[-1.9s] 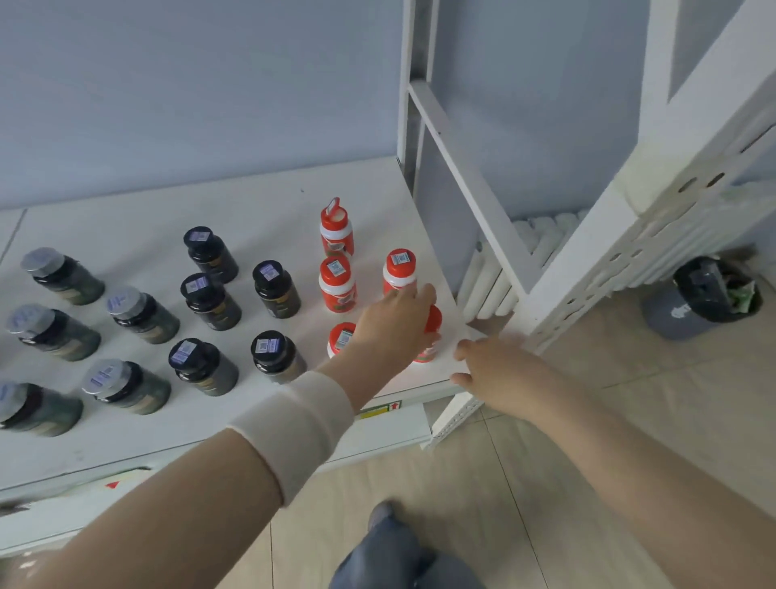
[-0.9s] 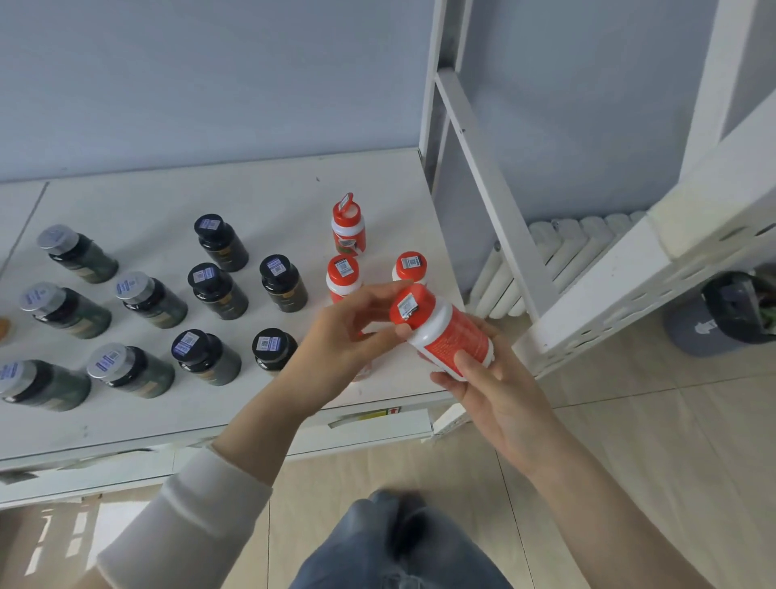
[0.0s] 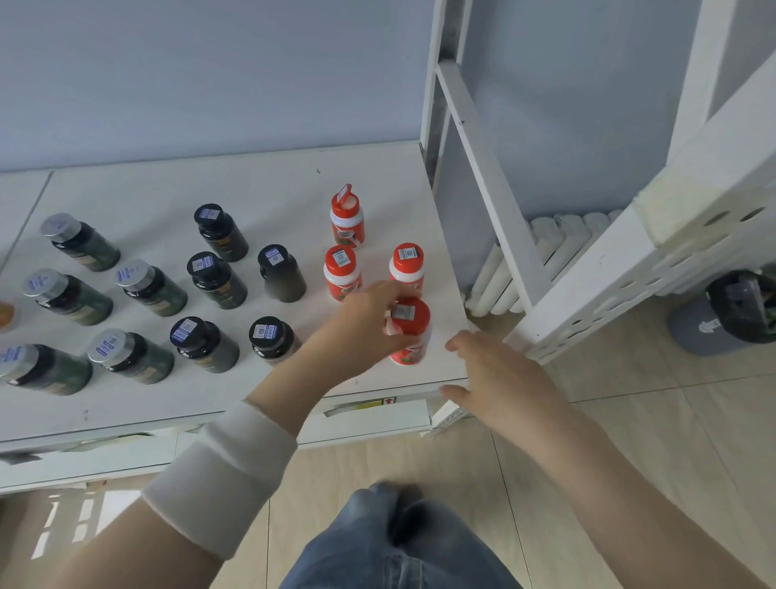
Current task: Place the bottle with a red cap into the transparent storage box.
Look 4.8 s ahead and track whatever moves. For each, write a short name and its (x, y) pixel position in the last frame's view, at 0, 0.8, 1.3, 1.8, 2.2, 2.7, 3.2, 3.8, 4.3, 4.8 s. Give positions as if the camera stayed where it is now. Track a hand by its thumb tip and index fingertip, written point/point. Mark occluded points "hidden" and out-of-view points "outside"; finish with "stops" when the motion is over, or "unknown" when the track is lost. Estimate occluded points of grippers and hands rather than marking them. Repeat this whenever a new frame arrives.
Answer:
red-capped red and white bottle: (350, 335) (350, 335) (361, 310) (336, 330) (349, 328) (346, 325) (354, 342) (342, 337) stops
red-capped red and white bottle: (406, 267) (406, 267) (406, 267) (406, 267) (406, 267) (406, 267) (406, 267) (402, 263) (370, 233) (376, 236)
left hand: (419, 334)/(418, 289) (385, 338)/(374, 284) (299, 313)/(302, 280) (260, 331)/(274, 286) (280, 322)/(294, 283) (323, 315)/(332, 279) (350, 348)/(368, 307) (408, 253)/(408, 227) (338, 202)/(350, 200) (346, 219)/(361, 193)
right hand: (435, 376)/(444, 334) (422, 364)/(437, 323) (361, 321)/(357, 300) (320, 366)/(330, 314) (332, 367)/(354, 309) (376, 347)/(397, 295) (401, 324)/(417, 277) (420, 269)/(434, 243) (383, 254)/(399, 208) (375, 265)/(404, 225)

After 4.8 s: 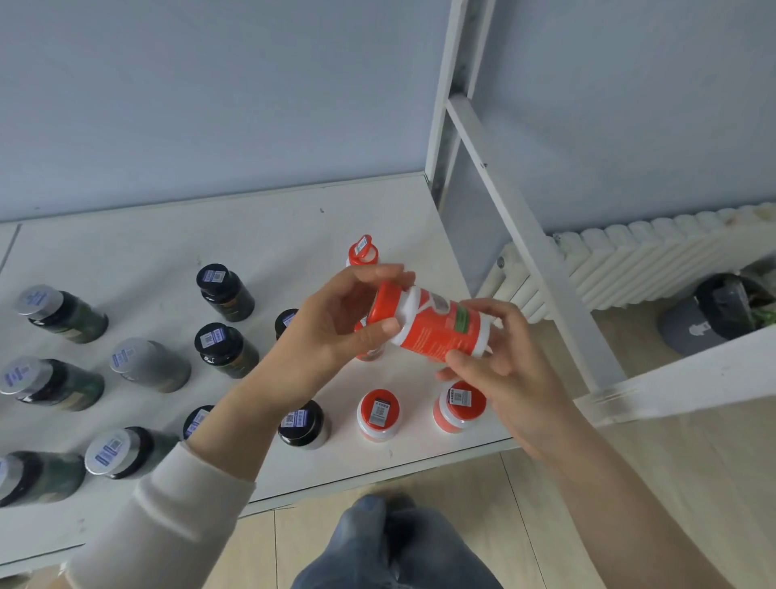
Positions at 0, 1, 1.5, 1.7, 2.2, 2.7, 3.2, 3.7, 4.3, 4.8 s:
red-capped red and white bottle: (366, 342) (366, 342) (368, 334) (368, 330) (368, 311) (381, 329) (368, 329) stops
left hand: (407, 318)/(410, 274) (432, 324)/(444, 293) (426, 334)/(428, 276) (377, 331)/(370, 292) (330, 312)/(335, 287) (341, 340)/(345, 292) (323, 298)/(351, 283) (369, 311)/(372, 281) (389, 323)/(384, 282) (370, 242)/(357, 224)
right hand: (434, 359)/(458, 305) (476, 344)/(475, 307) (469, 334)/(471, 296) (449, 325)/(455, 283) (388, 333)/(394, 288) (406, 336)/(416, 291) (370, 371)/(380, 300) (431, 344)/(427, 289) (428, 322)/(427, 274) (404, 270)/(419, 229)

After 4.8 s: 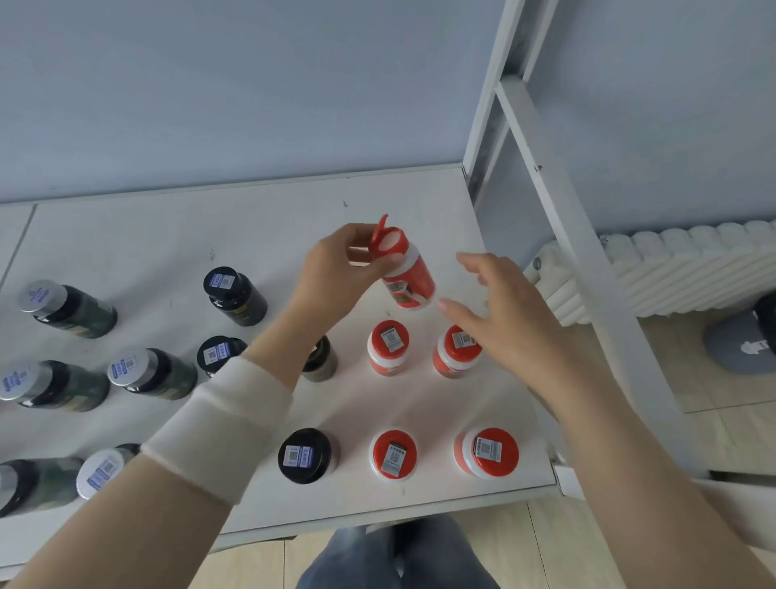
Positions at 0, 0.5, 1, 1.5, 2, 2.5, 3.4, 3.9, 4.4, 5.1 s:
red bottle with open flip cap: (401, 267) (412, 303) (387, 316) (358, 354) (347, 403) outside hidden hidden outside outside
left hand: (396, 255)/(382, 231) (432, 326)/(419, 259) (360, 283)/(384, 270) (319, 301)/(370, 300) (367, 400)/(343, 312) outside outside outside outside outside
right hand: (434, 295)/(454, 244) (398, 340)/(433, 281) (375, 368)/(422, 299) (362, 396)/(398, 320) (342, 446)/(388, 371) outside/(63, 565) outside outside outside outside

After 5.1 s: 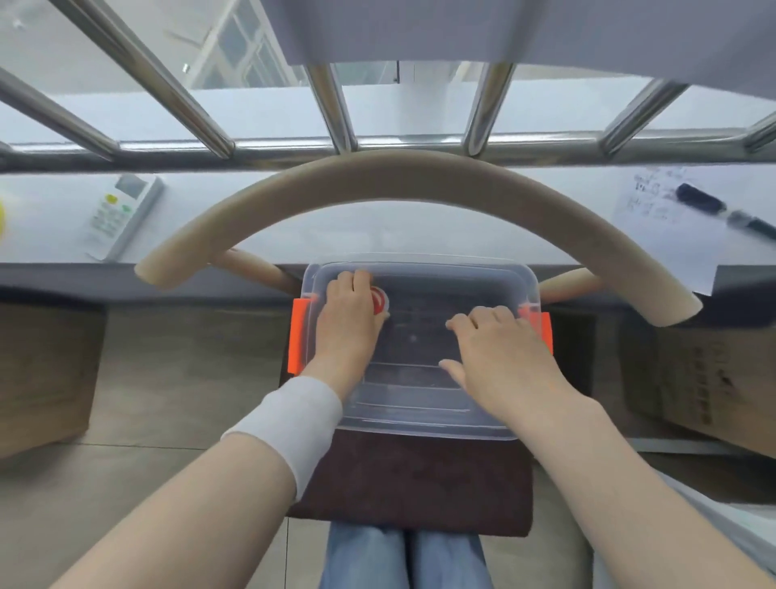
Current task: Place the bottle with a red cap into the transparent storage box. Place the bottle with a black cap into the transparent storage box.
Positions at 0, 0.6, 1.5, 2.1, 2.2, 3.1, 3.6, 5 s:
red bottle with open flip cap: (377, 302) (316, 540) hidden hidden hidden hidden hidden hidden
left hand: (385, 304)/(368, 273) outside unknown
right hand: (432, 350)/(443, 308) outside unknown

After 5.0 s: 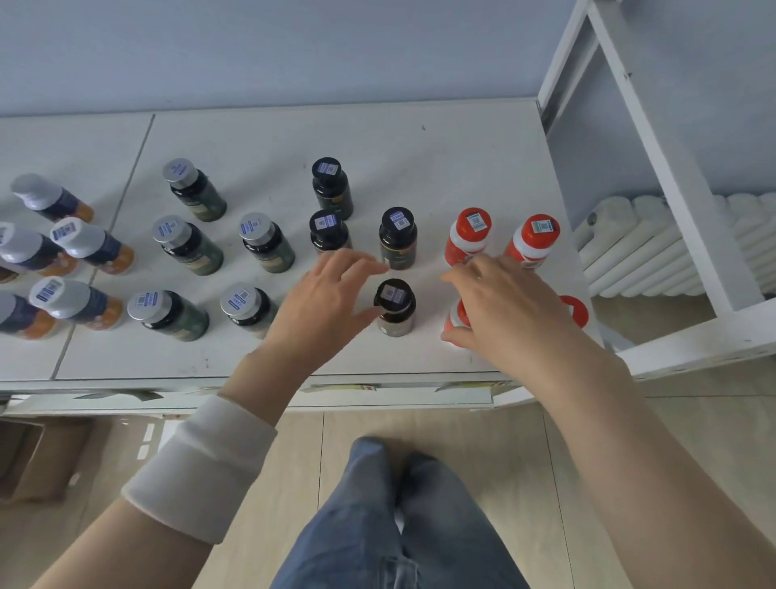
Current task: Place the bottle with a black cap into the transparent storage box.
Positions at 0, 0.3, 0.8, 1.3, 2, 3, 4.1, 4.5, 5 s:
black-capped dark bottle: hidden (317, 293) (288, 286) (307, 272) (305, 293) (327, 313) stops
black-capped dark bottle: (398, 237) (398, 237) (398, 237) (398, 237) (398, 237) (404, 237) (404, 195) (397, 196) (399, 236)
left hand: (379, 306)/(380, 262) (304, 283)/(301, 255) (229, 269)/(239, 245) (254, 266)/(267, 231) (294, 300)/(305, 260) (413, 231)/(405, 201) (364, 197)/(371, 154) (359, 175)/(386, 163) (404, 242)/(418, 207)
right hand: (431, 322)/(439, 262) (369, 283)/(384, 231) (282, 304)/(307, 249) (302, 315)/(317, 250) (373, 337)/(377, 274) (437, 244)/(445, 203) (407, 237)/(431, 169) (398, 215)/(399, 146) (456, 259)/(456, 206)

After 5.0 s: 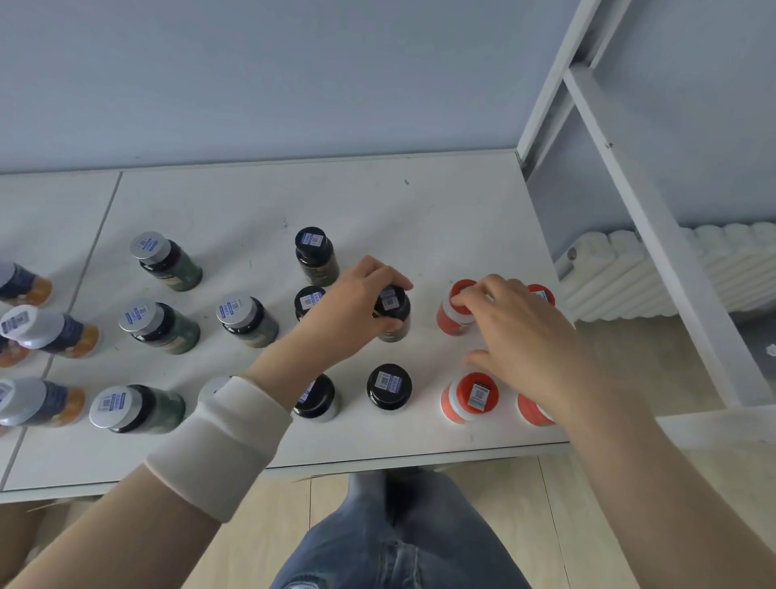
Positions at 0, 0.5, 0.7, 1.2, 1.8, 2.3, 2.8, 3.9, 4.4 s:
black-capped dark bottle: (310, 302) (319, 310) (323, 313) (270, 312) (268, 324) (296, 313) (300, 306) stops
left hand: (396, 320)/(409, 282) (388, 309)/(384, 251) (334, 307)/(324, 271) (222, 297)/(242, 275) (226, 318)/(235, 280) (252, 307)/(264, 265) (286, 301)/(290, 260) (320, 245)/(313, 218) (278, 249)/(283, 212)
right hand: (454, 345)/(450, 286) (441, 322)/(442, 271) (406, 320)/(411, 268) (283, 352)/(292, 291) (295, 363)/(315, 295) (304, 354)/(326, 294) (350, 344)/(360, 287) (363, 261)/(372, 223) (332, 294)/(338, 233)

